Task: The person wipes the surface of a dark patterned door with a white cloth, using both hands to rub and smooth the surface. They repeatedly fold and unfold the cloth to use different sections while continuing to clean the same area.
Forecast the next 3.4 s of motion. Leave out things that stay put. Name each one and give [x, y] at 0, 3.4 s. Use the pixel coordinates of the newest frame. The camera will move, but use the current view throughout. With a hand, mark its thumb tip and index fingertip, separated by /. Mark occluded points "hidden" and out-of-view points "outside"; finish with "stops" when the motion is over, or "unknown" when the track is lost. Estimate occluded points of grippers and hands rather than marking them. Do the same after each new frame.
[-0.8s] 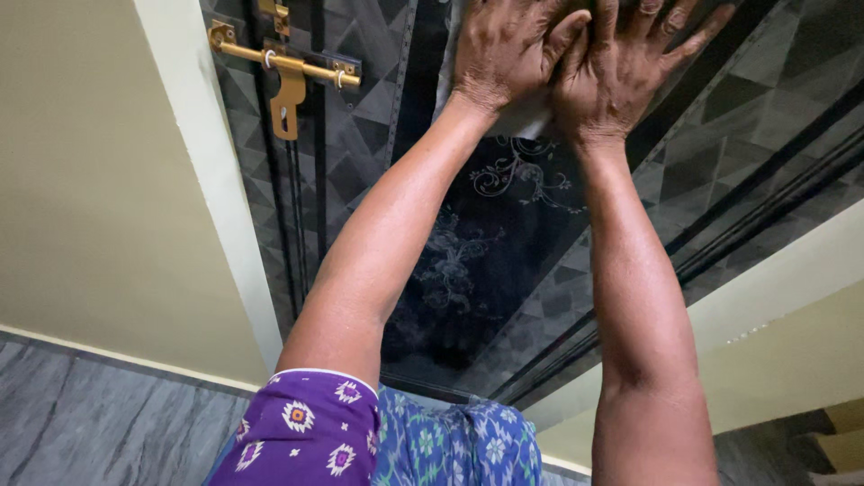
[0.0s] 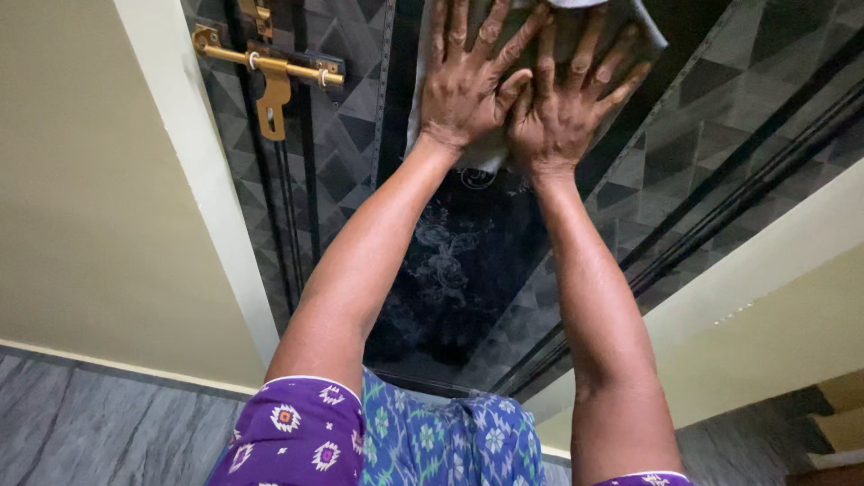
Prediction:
white cloth: [520, 74] [505, 40]
left hand: [531, 69]/[537, 17] outside
right hand: [523, 74]/[554, 17] [511, 2]/outside

